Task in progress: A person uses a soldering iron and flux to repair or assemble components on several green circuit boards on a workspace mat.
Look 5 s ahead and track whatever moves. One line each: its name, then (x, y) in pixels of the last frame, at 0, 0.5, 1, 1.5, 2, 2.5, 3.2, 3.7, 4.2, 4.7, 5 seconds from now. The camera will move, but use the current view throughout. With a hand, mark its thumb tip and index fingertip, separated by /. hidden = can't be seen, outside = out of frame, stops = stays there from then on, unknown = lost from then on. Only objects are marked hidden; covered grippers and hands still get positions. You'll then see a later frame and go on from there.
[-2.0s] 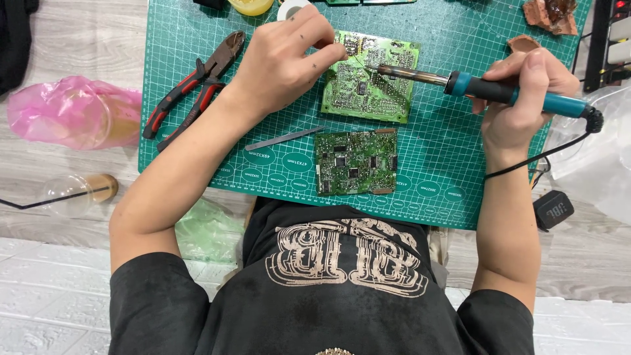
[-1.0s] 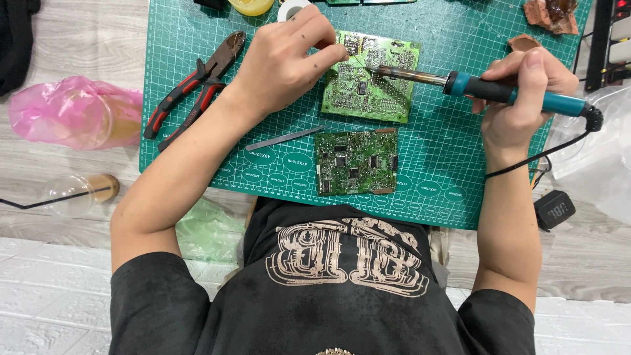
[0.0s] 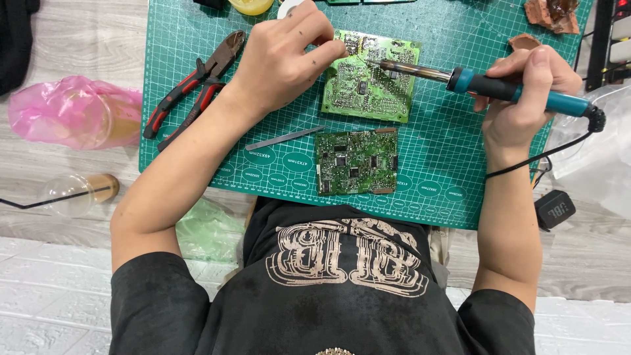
teal and black soldering iron: (484, 85) (497, 83) (513, 79) (520, 79) (535, 80) (536, 78) (536, 83) (534, 81) (532, 83) (533, 83) (523, 103)
thin solder wire: (353, 55) (350, 48) (348, 41) hidden hidden hidden hidden hidden hidden hidden hidden
left hand: (342, 38)/(332, 51) (338, 32)/(331, 44) (342, 25)/(329, 33) (327, 22)/(325, 28) (322, 23)/(325, 25) (321, 23)/(321, 28) (318, 22)/(321, 29) (323, 25)/(323, 31) (318, 24)/(319, 30) (317, 23)/(318, 30) (338, 71)/(338, 73)
right hand: (539, 56)/(501, 75) (559, 57)/(516, 74) (586, 58)/(533, 73) (594, 60)/(540, 74) (622, 66)/(560, 75) (623, 66)/(561, 73) (627, 70)/(564, 71) (626, 69)/(563, 73) (625, 70)/(563, 74) (624, 73)/(567, 79) (602, 69)/(550, 93)

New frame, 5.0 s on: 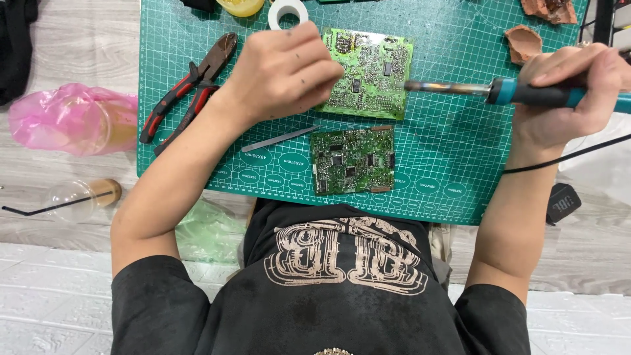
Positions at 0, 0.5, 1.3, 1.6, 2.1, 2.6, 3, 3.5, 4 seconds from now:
teal and black soldering iron: (525, 94) (496, 100) stops
right hand: (608, 56)/(554, 83) (563, 59)/(549, 71) (559, 59)/(518, 88) (558, 59)/(519, 88) (566, 59)/(538, 77) (565, 58)/(546, 71) (561, 58)/(536, 76) (563, 58)/(529, 81) (568, 58)/(545, 72)

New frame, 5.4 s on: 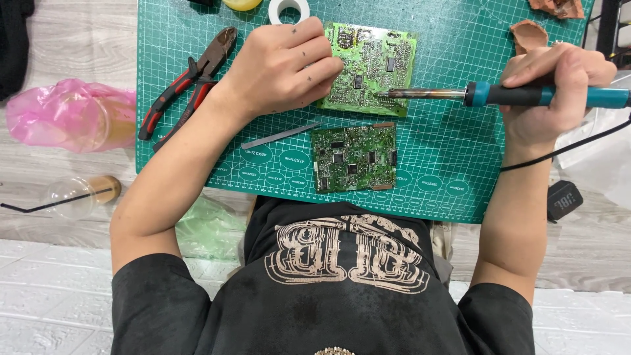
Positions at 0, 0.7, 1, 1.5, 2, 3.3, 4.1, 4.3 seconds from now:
right hand: (574, 53)/(560, 63) (572, 54)/(542, 76) (576, 54)/(558, 66) (574, 55)/(555, 67) (572, 54)/(538, 78) (575, 54)/(555, 66) (570, 53)/(523, 82) (573, 54)/(536, 76)

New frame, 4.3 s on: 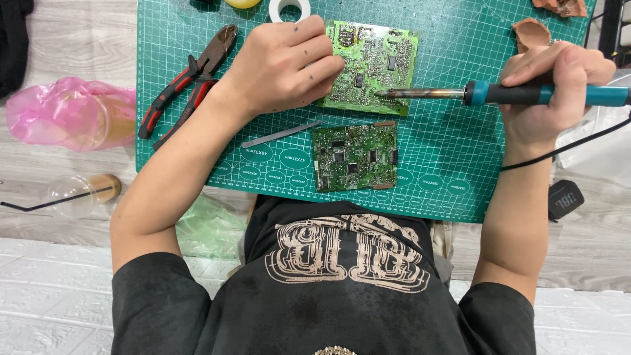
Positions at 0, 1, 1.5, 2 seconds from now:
thin solder wire: (358, 77) (358, 77) (357, 75) (353, 65)
left hand: (331, 61)/(330, 62) (331, 61)/(328, 63) (332, 61)/(330, 62) (333, 48)/(329, 53)
right hand: (573, 51)/(537, 74) (578, 51)/(561, 61) (582, 49)/(562, 63) (579, 48)/(544, 73)

